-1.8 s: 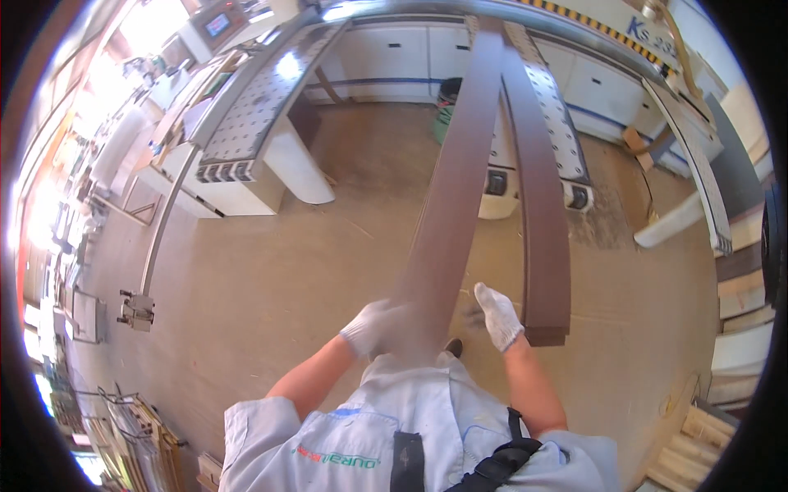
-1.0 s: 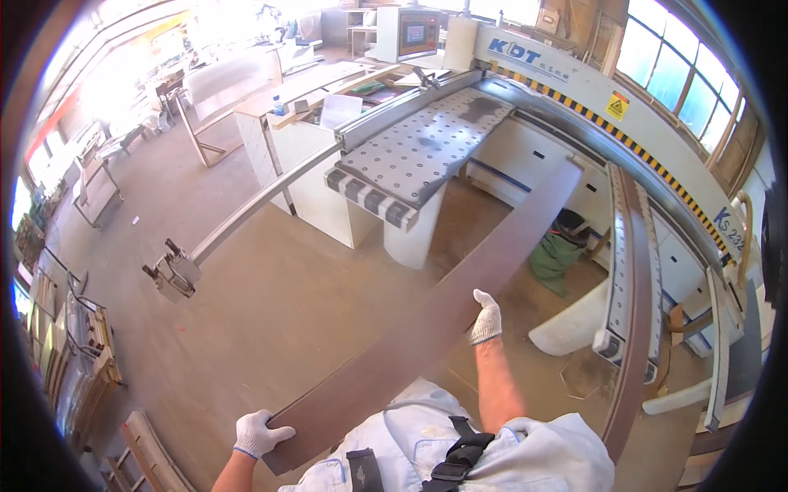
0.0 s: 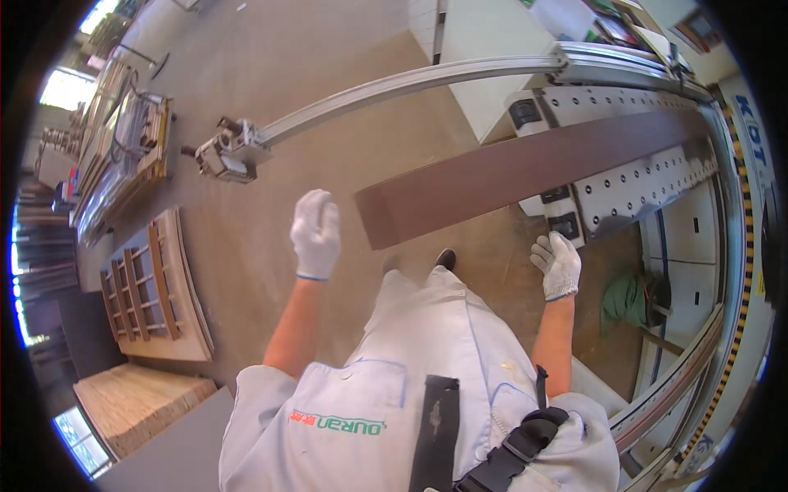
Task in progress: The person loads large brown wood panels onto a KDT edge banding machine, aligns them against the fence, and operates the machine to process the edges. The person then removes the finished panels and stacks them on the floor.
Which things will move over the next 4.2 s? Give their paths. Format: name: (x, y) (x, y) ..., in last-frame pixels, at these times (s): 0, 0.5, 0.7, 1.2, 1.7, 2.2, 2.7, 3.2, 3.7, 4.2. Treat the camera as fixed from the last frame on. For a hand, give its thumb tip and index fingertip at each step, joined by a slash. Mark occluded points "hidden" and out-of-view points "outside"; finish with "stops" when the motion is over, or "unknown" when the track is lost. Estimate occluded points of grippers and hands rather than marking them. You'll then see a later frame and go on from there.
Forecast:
long brown wood panel: (536, 166) (534, 171) (538, 168) (540, 167) (533, 172) (539, 167) (546, 187) (559, 197) (572, 223) (595, 230)
long brown wood panel: hidden (394, 204) (400, 205) (400, 195) (401, 216) (404, 215) (419, 234) (428, 248) (451, 282) (469, 294)
long brown wood panel: hidden hidden hidden hidden hidden hidden (306, 175) (306, 175) (306, 175) (448, 183)
left hand: (338, 207)/(330, 195) (429, 276)/(407, 230) (425, 284)/(414, 243) (400, 246)/(396, 223) (375, 220)/(364, 186) (390, 253)/(375, 223) (397, 274)/(391, 246) (408, 270)/(395, 229) (405, 279)/(406, 244) (397, 206)/(411, 203)
right hand: (556, 234)/(551, 230) (509, 203)/(509, 209) (508, 201)/(509, 210) (509, 202)/(509, 209) (508, 203)/(509, 209) (511, 206)/(511, 212) (522, 214)/(517, 221) (529, 226)/(528, 229) (557, 245)/(538, 239) (558, 258)/(549, 255)

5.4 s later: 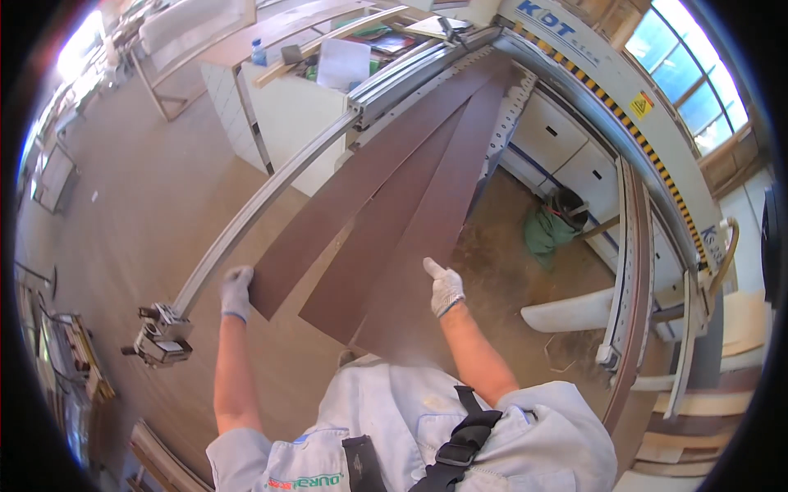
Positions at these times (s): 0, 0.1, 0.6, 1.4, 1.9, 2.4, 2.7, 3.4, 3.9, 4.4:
long brown wood panel: (441, 221) (459, 232) (538, 273) (547, 203) (461, 289) (473, 210) (467, 184) (474, 171) (461, 161) (448, 157)
long brown wood panel: (348, 191) (348, 200) (365, 152) stops
left hand: (251, 262)/(251, 265) (252, 280)/(253, 282) (318, 263)/(313, 259) (562, 304)/(571, 287) (289, 383)/(265, 355) (441, 290)/(438, 278) (464, 224)/(476, 224) (344, 374)/(331, 401) (319, 362)/(304, 365) (313, 359)/(300, 365)
right hand: (429, 264)/(436, 265) (450, 267)/(449, 266) (528, 376)/(525, 382) (527, 407)/(528, 408) (558, 210)/(567, 216) (500, 145)/(510, 131) (490, 137)/(499, 124) (487, 142)/(498, 131) (481, 130)/(490, 121) (467, 124)/(474, 110)

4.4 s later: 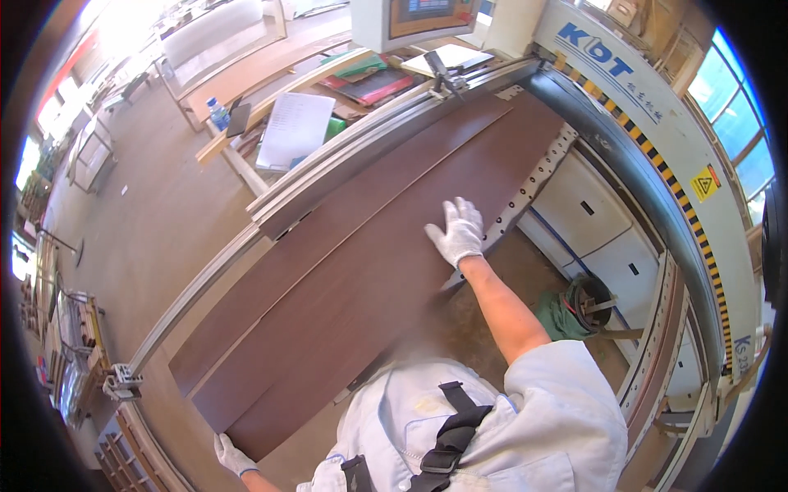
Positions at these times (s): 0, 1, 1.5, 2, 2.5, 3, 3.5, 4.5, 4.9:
long brown wood panel: (388, 277) (377, 289) (389, 248) (383, 243) (394, 239) (402, 212) (405, 204) (404, 207) (372, 256)
long brown wood panel: (351, 258) (351, 258) (358, 219) (359, 207) (368, 204) (381, 180) (385, 171) (384, 174) (354, 218)
long brown wood panel: (320, 228) (334, 227) (412, 305) (414, 285) (426, 269) (436, 247) (440, 239) (438, 242) (419, 276)
left hand: (220, 435)/(216, 432) (202, 411)/(201, 406) (189, 384)/(188, 379) (185, 380)/(187, 379) (193, 379)/(199, 382) (199, 360)/(203, 362) (199, 356)/(203, 359) (200, 355)/(202, 360) (207, 352)/(212, 357)
right hand: (428, 228)/(446, 204) (377, 198)/(376, 194) (484, 267)/(470, 252) (493, 251)/(483, 233) (462, 239)/(503, 235) (481, 211)/(511, 206) (487, 206)/(515, 201) (486, 208)/(516, 204) (491, 207)/(522, 208)

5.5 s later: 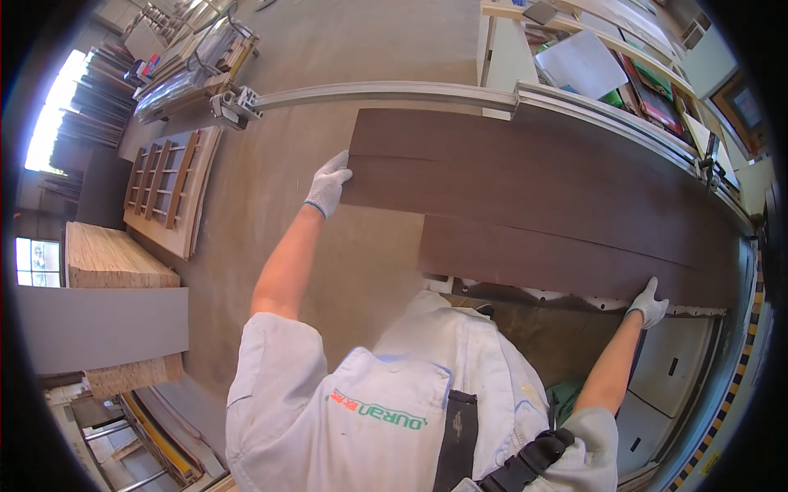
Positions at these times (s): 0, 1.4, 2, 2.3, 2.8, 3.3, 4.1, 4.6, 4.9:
long brown wood panel: (536, 203) (565, 221) (600, 223) (593, 221) (546, 215) (577, 218) (616, 220) (643, 234) (650, 232)
long brown wood panel: (536, 160) (572, 178) (607, 180) (598, 176) (556, 172) (585, 174) (625, 174) (653, 189) (660, 190)
long brown wood panel: (566, 264) (568, 270) (594, 269) (587, 263) (557, 265) (585, 264) (607, 267) (629, 273) (632, 271)
left hand: (346, 171)/(346, 154) (338, 168)/(341, 153) (335, 166)/(339, 149) (341, 168)/(346, 151) (346, 171)/(345, 155) (342, 168)/(346, 153) (354, 167)/(356, 150) (427, 173)/(429, 153) (435, 174)/(441, 155)
right hand: (654, 279)/(667, 301) (649, 280)/(659, 295) (646, 278)/(659, 293) (648, 276)/(661, 292) (652, 277)/(664, 293) (649, 278)/(662, 293) (656, 277)/(668, 291) (675, 281)/(684, 294) unknown

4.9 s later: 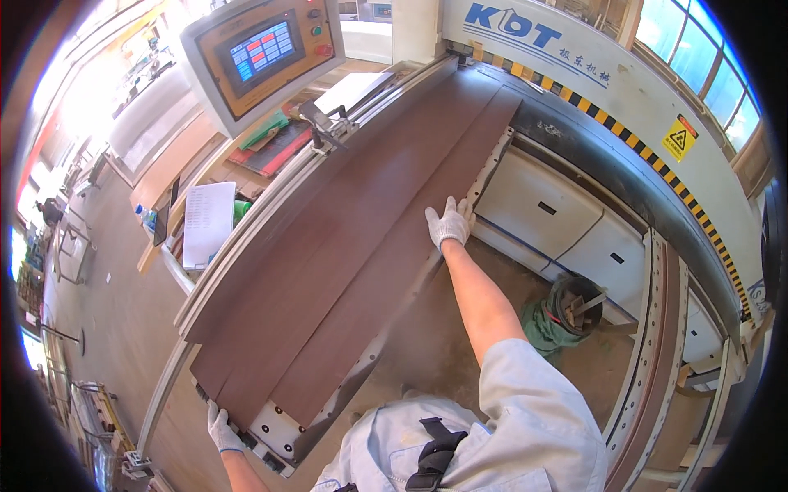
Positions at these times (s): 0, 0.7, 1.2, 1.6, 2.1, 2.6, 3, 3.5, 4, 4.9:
long brown wood panel: (357, 240) (356, 232) (340, 257) (309, 290) (223, 333) stops
long brown wood panel: (320, 212) (319, 205) (308, 229) (277, 263) (223, 329) stops
long brown wood panel: (395, 267) (396, 256) (403, 261) (401, 258) (285, 344) stops
left hand: (223, 411)/(216, 395) (223, 410)/(214, 395) (228, 404)/(217, 391) (234, 400)/(224, 392) (156, 433)/(166, 436) (144, 451)/(150, 444) (227, 355)/(236, 351) (236, 338)/(235, 323) (226, 339)/(238, 317) (229, 335)/(230, 318)

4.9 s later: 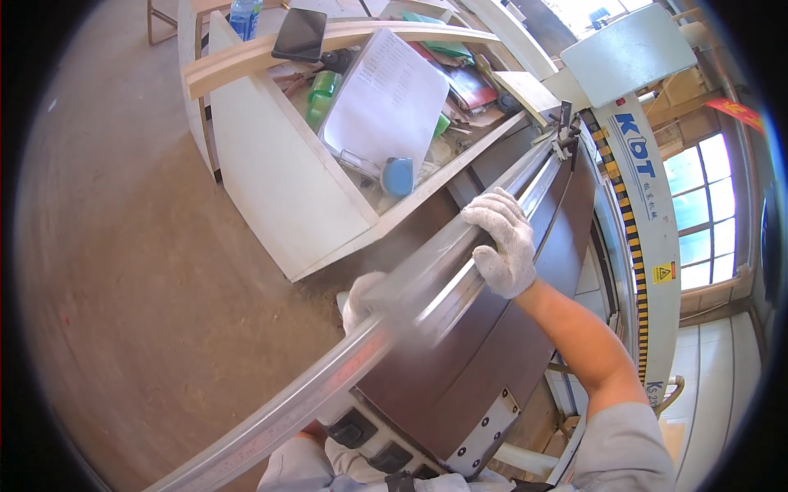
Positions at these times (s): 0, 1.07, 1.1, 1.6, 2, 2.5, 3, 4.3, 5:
aluminium sliding rail with end stop: (283, 412) (283, 412) (283, 412) (283, 412) (283, 412) (222, 406) (289, 424) (310, 435) (366, 395)
left hand: (378, 310)/(372, 277) (384, 310)/(398, 288) (385, 308)/(395, 283) (393, 308)/(399, 285) (215, 439)/(216, 393) unknown
right hand: (468, 249)/(470, 213) (469, 244)/(472, 213) (468, 242)/(471, 212) (471, 243)/(471, 212) (469, 240)/(474, 214) (457, 236)/(465, 212) (461, 232)/(465, 211) stops

